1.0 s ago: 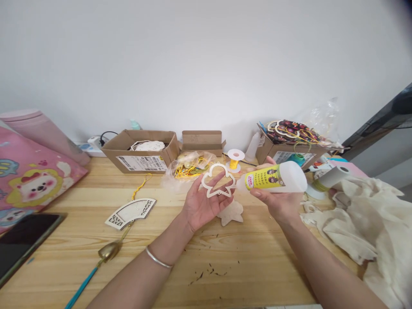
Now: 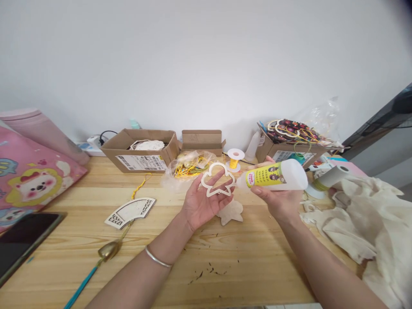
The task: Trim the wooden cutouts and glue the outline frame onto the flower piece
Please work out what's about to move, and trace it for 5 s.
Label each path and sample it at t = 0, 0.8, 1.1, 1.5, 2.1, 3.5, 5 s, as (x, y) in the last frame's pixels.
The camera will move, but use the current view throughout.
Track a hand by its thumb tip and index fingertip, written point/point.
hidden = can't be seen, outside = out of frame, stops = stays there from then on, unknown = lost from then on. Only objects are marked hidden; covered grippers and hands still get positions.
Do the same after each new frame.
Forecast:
white glue bottle with yellow label: (272, 176) (267, 182) (270, 177) (255, 188) (256, 187) (265, 181) (255, 191)
right hand: (249, 187)/(262, 164) (247, 198)/(254, 171) (253, 190)/(255, 167) (236, 200)/(241, 177) (236, 197)/(243, 177) (243, 192)/(253, 171) (234, 203)/(242, 178)

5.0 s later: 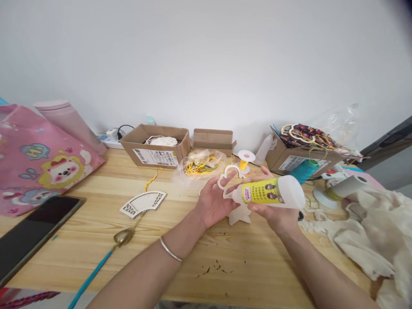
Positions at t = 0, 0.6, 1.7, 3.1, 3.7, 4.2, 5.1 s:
white glue bottle with yellow label: (268, 192) (267, 191) (279, 180) (274, 182) (275, 183) (282, 181) (277, 184)
wooden flower outline frame: (231, 182) (229, 181) (229, 180) (225, 177) stops
left hand: (219, 175)/(235, 172) (218, 174)/(233, 170) (217, 174)/(232, 171) (215, 172)/(230, 169) stops
right hand: (247, 203)/(256, 179) (247, 199)/(258, 178) (256, 188)/(270, 171) (253, 192)/(268, 169) (253, 193)/(266, 173) (261, 188)/(273, 169) (255, 194)/(271, 164)

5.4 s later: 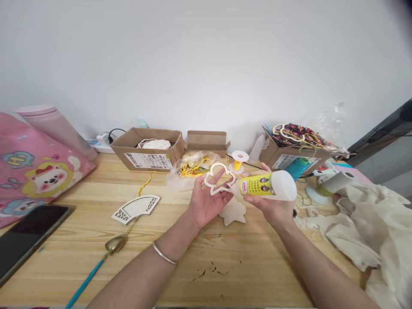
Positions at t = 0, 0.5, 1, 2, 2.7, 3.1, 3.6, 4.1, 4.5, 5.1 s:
white glue bottle with yellow label: (264, 186) (260, 185) (251, 190) (257, 154) (265, 165) stops
wooden flower outline frame: (220, 179) (221, 180) (221, 181) (216, 179) (231, 204) (240, 215) (234, 208) stops
left hand: (208, 173)/(223, 170) (211, 174)/(226, 171) (211, 174)/(225, 171) (210, 172)/(217, 169) (237, 215)/(224, 188) (233, 233)/(231, 203) (230, 222)/(225, 207) (229, 221)/(224, 206) stops
right hand: (244, 197)/(258, 167) (240, 194)/(250, 177) (235, 201)/(243, 177) (253, 167)/(249, 162) (237, 214)/(235, 188) (249, 233)/(241, 195) (244, 225)/(241, 195) (243, 222)/(240, 198) stops

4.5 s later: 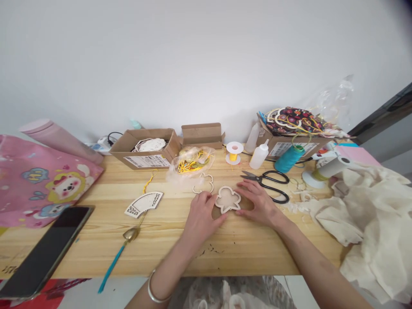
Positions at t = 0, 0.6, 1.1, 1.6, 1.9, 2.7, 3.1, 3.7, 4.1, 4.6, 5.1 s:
wooden flower outline frame: (227, 200) (227, 199) (227, 199) (227, 200) (227, 199) (227, 200) (227, 199) (228, 200) (219, 181) (218, 178) (221, 185)
solid cream flower piece: (227, 200) (227, 200) (227, 200) (227, 200) (227, 200) (227, 200) (227, 200) (228, 200) (219, 181) (218, 179) (221, 184)
left hand: (224, 213)/(221, 197) (223, 212)/(219, 196) (222, 212)/(219, 196) (223, 212)/(219, 196) (222, 212)/(220, 196) (223, 212)/(220, 197) (222, 212)/(219, 197) (221, 211)/(219, 194) (211, 184)/(216, 179) (213, 183)/(219, 178) (214, 188)/(219, 182)
right hand: (236, 211)/(234, 190) (236, 212)/(234, 191) (236, 212)/(234, 191) (237, 211)/(234, 191) (236, 210)/(233, 192) (236, 210)/(233, 193) (236, 210)/(233, 192) (236, 196)/(234, 192) (229, 182)/(229, 173) (226, 179)/(225, 175) (220, 188)/(220, 184)

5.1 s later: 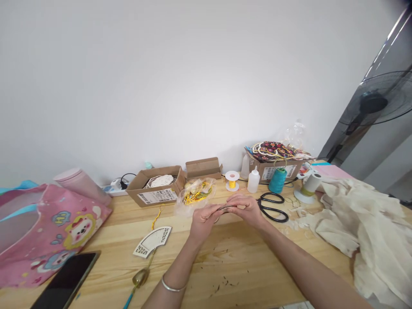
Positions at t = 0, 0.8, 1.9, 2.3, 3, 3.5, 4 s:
wooden flower outline frame: (227, 207) (217, 209) (216, 209) (215, 209) (221, 212) (220, 209) (222, 208)
solid cream flower piece: (227, 208) (217, 209) (216, 209) (215, 209) (221, 212) (220, 209) (222, 208)
left hand: (222, 210)/(225, 205) (212, 201)/(213, 198) (208, 200)/(209, 198) (205, 200)/(207, 199) (215, 202)/(217, 201) (214, 202)/(216, 194) (228, 214)/(220, 193)
right hand: (227, 209)/(226, 207) (222, 210)/(224, 216) (222, 212)/(224, 220) (219, 214)/(218, 221) (224, 201)/(229, 214) (223, 199)/(225, 211) (226, 198)/(229, 208)

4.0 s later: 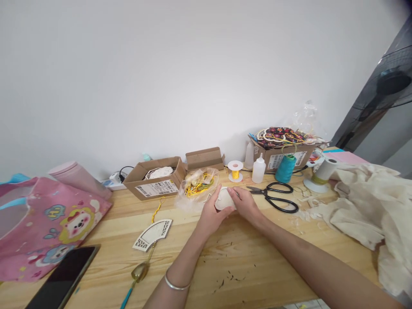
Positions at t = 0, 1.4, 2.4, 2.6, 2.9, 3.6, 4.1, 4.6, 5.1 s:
wooden flower outline frame: (225, 199) (231, 193) (231, 195) (231, 195) (231, 195) (229, 198) (228, 196) (229, 199) (229, 200)
solid cream flower piece: (225, 199) (231, 193) (231, 195) (231, 195) (231, 195) (229, 200) (228, 196) (229, 199) (229, 200)
left hand: (231, 205)/(222, 183) (232, 200)/(224, 185) (227, 206)/(230, 193) (226, 205)/(228, 192) (224, 203)/(222, 191) (224, 202)/(220, 199) (226, 201)/(218, 185) (226, 202)/(224, 194) (225, 202)/(223, 194)
right hand: (228, 188)/(232, 199) (236, 183)/(234, 193) (238, 187)/(234, 198) (237, 186)/(233, 198) (240, 187)/(239, 200) (240, 200)/(231, 198) (236, 185)/(244, 202) (232, 190)/(237, 202) (231, 190)/(237, 202)

